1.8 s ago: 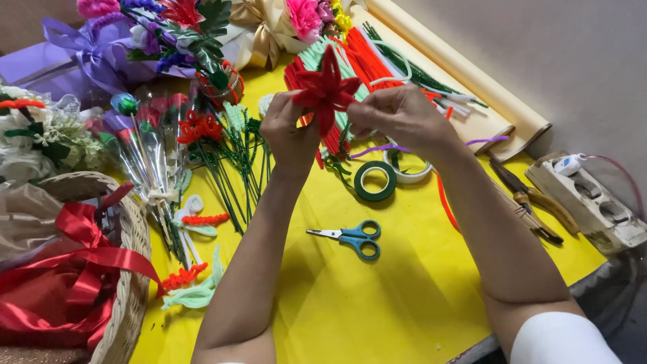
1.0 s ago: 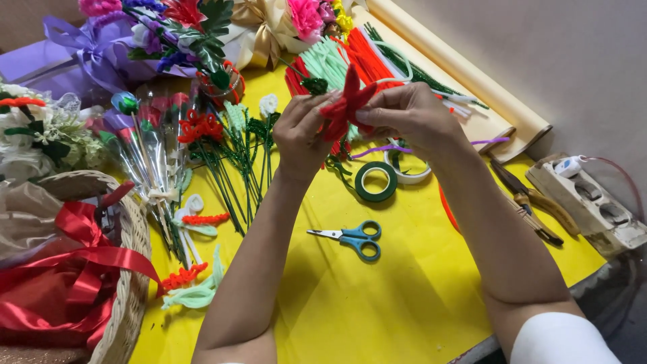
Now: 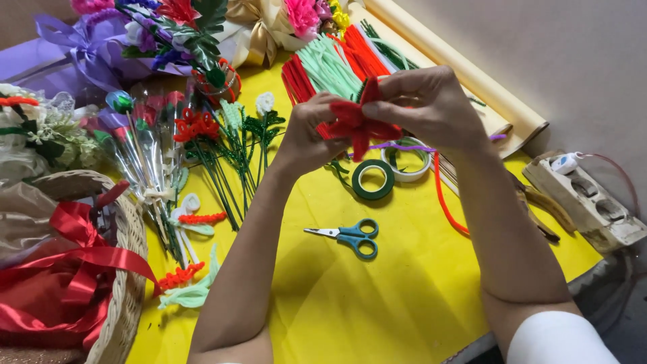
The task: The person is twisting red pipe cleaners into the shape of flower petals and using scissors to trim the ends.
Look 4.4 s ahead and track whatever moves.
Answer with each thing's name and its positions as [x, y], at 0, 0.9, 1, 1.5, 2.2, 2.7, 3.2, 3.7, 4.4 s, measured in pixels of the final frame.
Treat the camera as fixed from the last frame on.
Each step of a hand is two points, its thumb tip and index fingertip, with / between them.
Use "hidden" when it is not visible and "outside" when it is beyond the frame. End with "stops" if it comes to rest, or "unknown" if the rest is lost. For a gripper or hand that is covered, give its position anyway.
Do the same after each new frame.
red pipe cleaner flower: [360, 121] [347, 97] [348, 96] [361, 105] [365, 121] [363, 128] [361, 118] [352, 107] [330, 84]
left hand: [362, 140]/[361, 115] [337, 103]/[335, 94] [339, 103]/[337, 94] [349, 109]/[358, 100] [360, 129]/[368, 119] [359, 132]/[365, 128] [349, 122]/[359, 114] [341, 110]/[349, 104] [340, 99]/[334, 86]
right hand: [366, 110]/[367, 101] [366, 90]/[372, 78] [367, 89]/[375, 78] [371, 91]/[372, 81] [371, 105]/[371, 95] [370, 103]/[369, 97] [381, 98]/[373, 90] [385, 102]/[378, 92] [328, 145]/[337, 100]

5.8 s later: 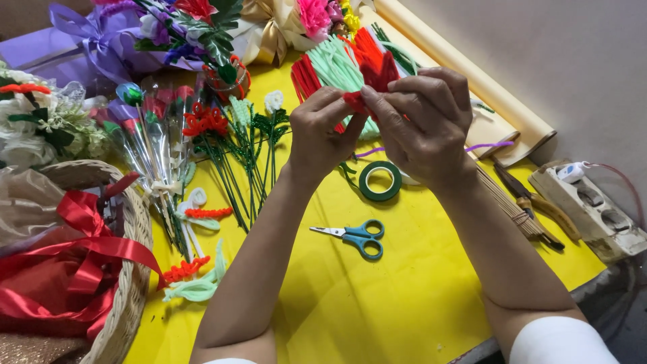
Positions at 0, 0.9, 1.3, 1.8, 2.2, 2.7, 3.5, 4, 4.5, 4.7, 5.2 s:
red pipe cleaner flower: [370, 89] [389, 147] [384, 155] [383, 118] [368, 119] [367, 88] [356, 104] [343, 73] [356, 84] [349, 81] [361, 113]
left hand: [366, 104]/[367, 107] [378, 157]/[392, 145] [363, 156]/[374, 146] [389, 126]/[380, 103] [375, 126]/[374, 111] [329, 114]/[346, 58] [355, 119]/[349, 117] [356, 101]/[352, 88] [362, 111]/[361, 100] [351, 110]/[348, 99] [360, 117]/[356, 117]
right hand: [371, 103]/[362, 92] [391, 119]/[384, 102] [391, 122]/[381, 115] [398, 80]/[394, 75] [395, 89]/[384, 73] [352, 114]/[362, 125] [358, 125]/[365, 134] [392, 66]/[374, 73] [380, 76]/[378, 83] [374, 80]/[371, 86] [382, 80]/[382, 90]

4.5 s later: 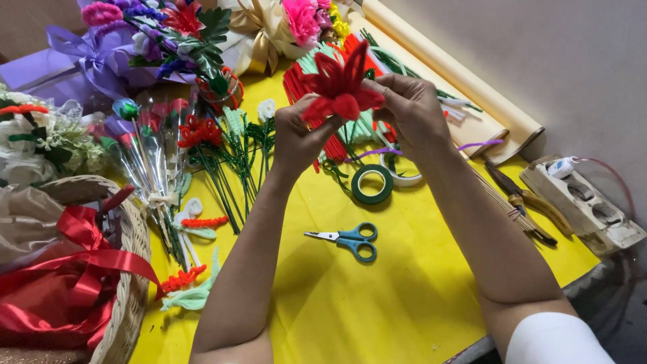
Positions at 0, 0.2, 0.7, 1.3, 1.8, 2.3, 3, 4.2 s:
red pipe cleaner flower: [342, 91] [335, 88] [348, 119] [339, 103] [334, 98] [351, 100] [350, 115] [339, 114]
left hand: [349, 116]/[347, 106] [338, 116]/[335, 106] [347, 122]/[343, 123] [344, 123]/[339, 111] [340, 125]/[337, 119] [339, 111]/[331, 102] [356, 105]/[265, 35] [342, 112]/[336, 110]
right hand: [365, 82]/[364, 88] [359, 86]/[357, 92] [368, 86]/[368, 96] [378, 71]/[367, 93] [357, 90]/[356, 95] [392, 62]/[381, 83] [366, 99]/[366, 92] [363, 84]/[362, 93]

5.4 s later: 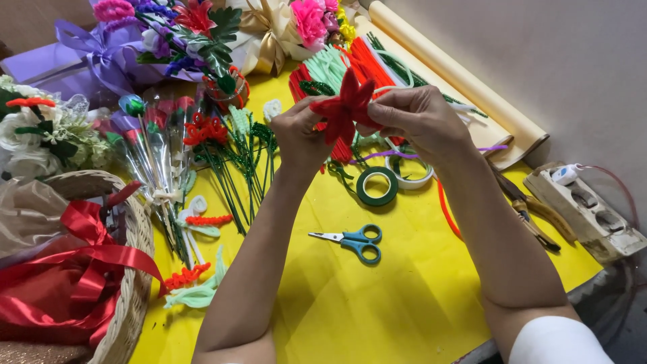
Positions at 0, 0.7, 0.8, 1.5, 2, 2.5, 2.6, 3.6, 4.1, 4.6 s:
red pipe cleaner flower: [348, 108] [345, 109] [343, 108] [339, 105] [365, 148] [385, 143] [387, 136] [387, 159] [336, 93] [327, 91]
left hand: [349, 110]/[343, 104] [351, 107]/[343, 104] [350, 106]/[342, 104] [343, 104]/[335, 102] [364, 160]/[372, 148] [375, 154]/[379, 137] [369, 148]/[374, 126] [374, 161]/[387, 144] [336, 93]/[333, 87] [325, 112]/[324, 88]
right hand: [369, 108]/[364, 111] [353, 128]/[358, 114] [352, 129]/[358, 115] [344, 142]/[342, 121] [394, 110]/[380, 95] [396, 124]/[392, 107] [400, 120]/[396, 96] [432, 152]/[434, 132] [369, 106]/[365, 99] [338, 116]/[336, 105]

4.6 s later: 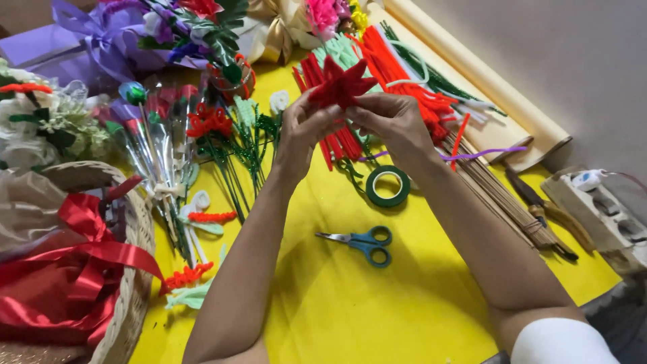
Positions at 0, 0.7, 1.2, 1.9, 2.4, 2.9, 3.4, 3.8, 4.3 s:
red pipe cleaner flower: [341, 86] [380, 134] [391, 149] [390, 154] [389, 156] [387, 151] [391, 157] [391, 161] [385, 153]
left hand: [339, 108]/[338, 82] [346, 112]/[361, 102] [388, 136]/[386, 129] [384, 134]/[386, 131] [387, 134]/[385, 130] [391, 137]/[388, 119] [398, 140]/[389, 131] [398, 142]/[392, 139] [388, 135]/[382, 132]
right hand: [351, 113]/[349, 101] [398, 118]/[392, 91] [406, 120]/[398, 97] [396, 131]/[391, 103] [393, 119]/[386, 89] [396, 111]/[396, 89] [399, 118]/[399, 90] [397, 122]/[403, 81] [402, 128]/[396, 115]

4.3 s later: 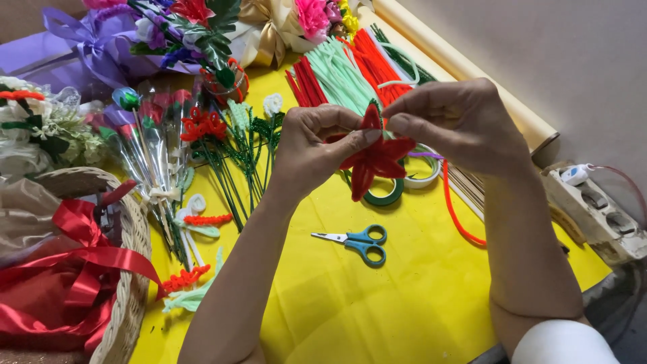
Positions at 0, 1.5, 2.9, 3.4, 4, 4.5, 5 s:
red pipe cleaner flower: [375, 153] [389, 160] [391, 141] [382, 145] [376, 137] [376, 143] [365, 126]
left hand: [378, 135]/[372, 132] [383, 139]/[380, 139] [389, 153]/[375, 146] [380, 143]/[378, 131] [374, 145]/[369, 128] [371, 142]/[370, 131] [362, 132]/[356, 113]
right hand: [391, 127]/[384, 115] [381, 126]/[377, 95] [403, 110]/[407, 96] [387, 115]/[388, 95] [384, 105]/[378, 80] [383, 107]/[370, 88] [391, 99]/[386, 90]

